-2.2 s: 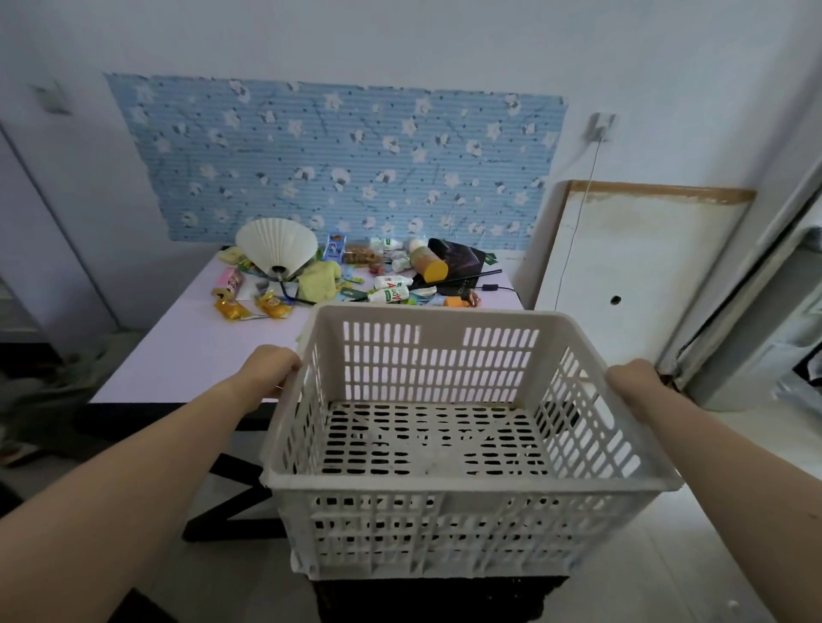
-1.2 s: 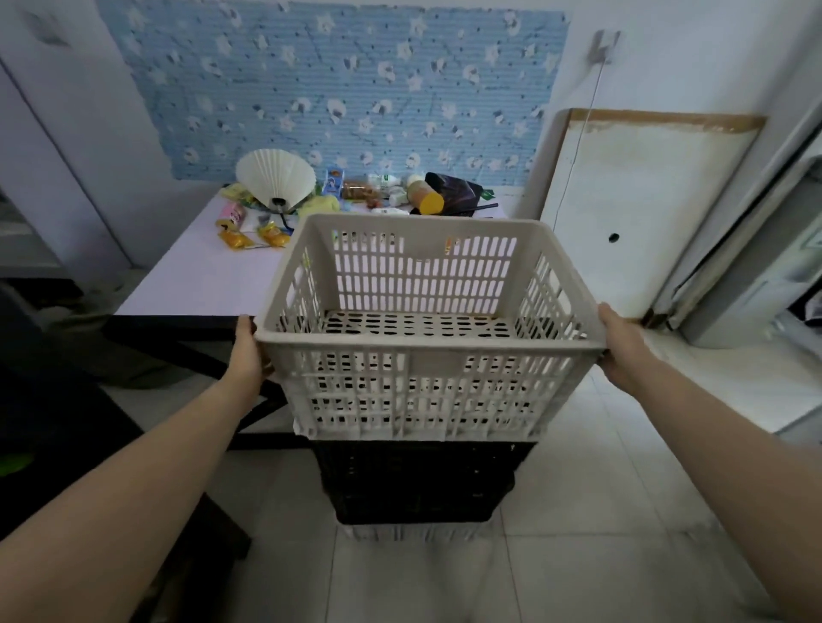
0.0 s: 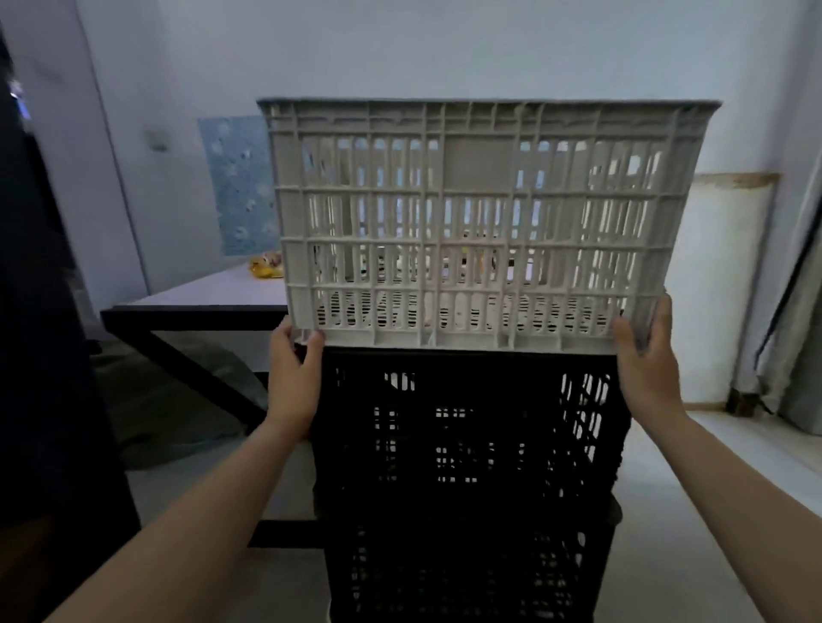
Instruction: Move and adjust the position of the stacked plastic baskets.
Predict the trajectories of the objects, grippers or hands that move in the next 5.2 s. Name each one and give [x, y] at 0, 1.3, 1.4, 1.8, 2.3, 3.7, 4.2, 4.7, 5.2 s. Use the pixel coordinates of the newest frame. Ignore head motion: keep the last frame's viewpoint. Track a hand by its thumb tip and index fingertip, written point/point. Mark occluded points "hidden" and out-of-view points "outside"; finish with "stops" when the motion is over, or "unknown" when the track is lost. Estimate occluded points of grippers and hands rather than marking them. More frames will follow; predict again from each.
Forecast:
white slotted plastic basket: [475, 229] [474, 231] [474, 230] [472, 232] [463, 233] [473, 234] [476, 237] [469, 230] [499, 238]
left hand: [317, 330]/[305, 320] [317, 327]/[302, 320] [316, 327]/[301, 320] [318, 330]/[300, 323] [307, 328]/[290, 321] [316, 332]/[297, 326] [321, 335]/[303, 326] [321, 327]/[301, 318] [341, 339]/[319, 327]
right hand: [618, 313]/[659, 283] [625, 310]/[644, 331] [624, 308]/[641, 328] [624, 311]/[642, 325] [624, 314]/[648, 333] [631, 333]/[633, 338] [636, 330]/[642, 342] [636, 315]/[643, 327] [664, 322]/[672, 341]

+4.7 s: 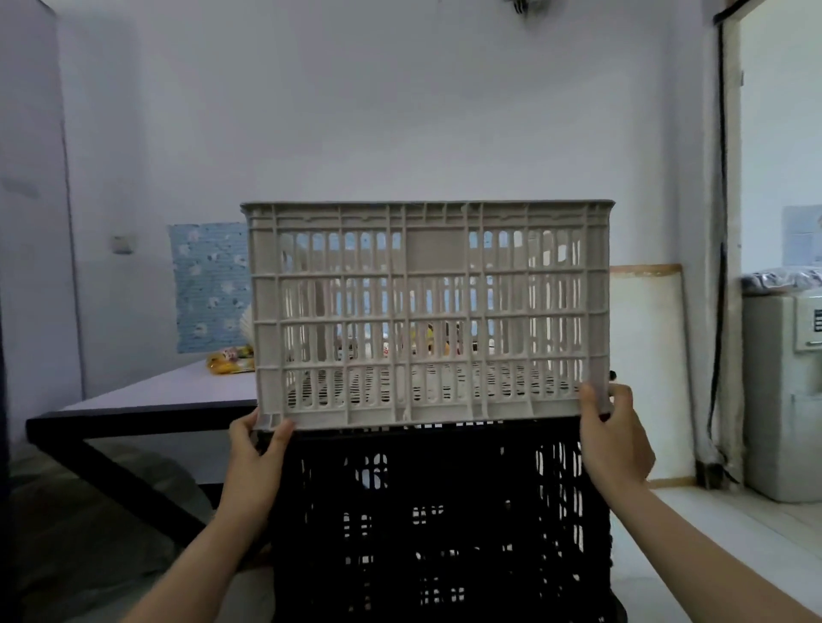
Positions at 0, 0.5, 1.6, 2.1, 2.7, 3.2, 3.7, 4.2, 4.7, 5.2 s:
white slotted plastic basket: [432, 315] [459, 321] [447, 320] [426, 315] [443, 321] [440, 325] [445, 321] [445, 317] [448, 318] [444, 311]
left hand: [289, 417]/[267, 409] [309, 429]/[285, 417] [300, 414]/[284, 410] [280, 405]/[258, 411] [298, 415]/[277, 419] [295, 422]/[271, 434] [295, 418]/[271, 431] [297, 424]/[276, 433] [294, 424]/[272, 433] [307, 483]/[261, 447]
right hand: [589, 385]/[598, 397] [614, 391]/[625, 408] [597, 381]/[617, 404] [580, 379]/[597, 396] [590, 383]/[602, 402] [592, 383]/[603, 400] [603, 389]/[617, 413] [599, 394]/[615, 410] [604, 390]/[621, 410] [603, 417]/[626, 407]

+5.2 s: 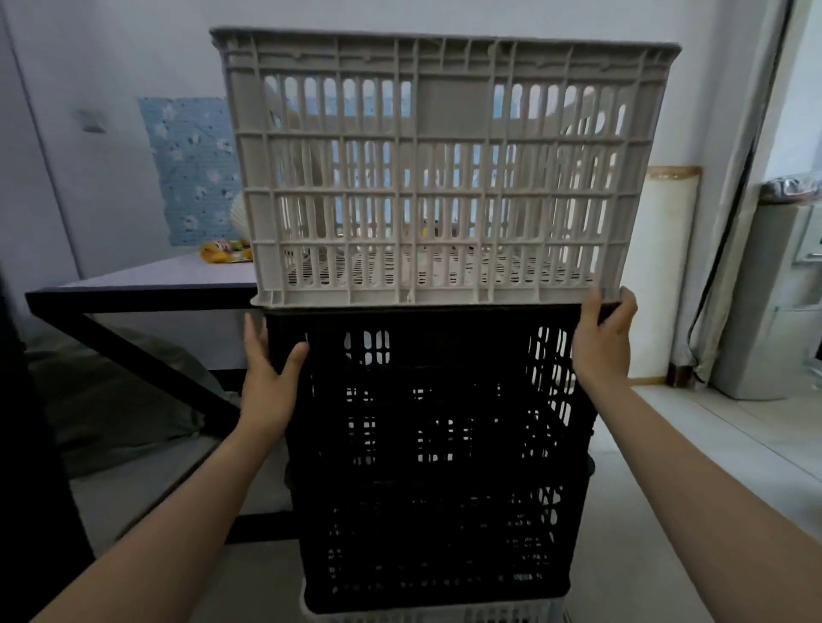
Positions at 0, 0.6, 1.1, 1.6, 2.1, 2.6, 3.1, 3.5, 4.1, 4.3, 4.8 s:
white slotted plastic basket: [443, 177] [435, 247] [435, 247] hidden hidden hidden hidden hidden hidden hidden hidden
left hand: [303, 342]/[257, 311] [317, 469]/[309, 451] [307, 482]/[287, 459] outside/[302, 601] [318, 604]/[309, 580] [312, 605]/[302, 586] [311, 604]/[302, 585] [312, 604]/[302, 590] [311, 603]/[306, 593] [310, 603]/[300, 593] [321, 601]/[312, 580]
right hand: [595, 290]/[618, 284] [558, 451]/[578, 425] [569, 464]/[586, 451] [544, 611]/[557, 578] [545, 583]/[553, 583] [544, 580]/[556, 583] [543, 580]/[554, 576] [546, 585]/[553, 577] [546, 583]/[557, 576] [546, 582]/[556, 577] [542, 588]/[559, 564]

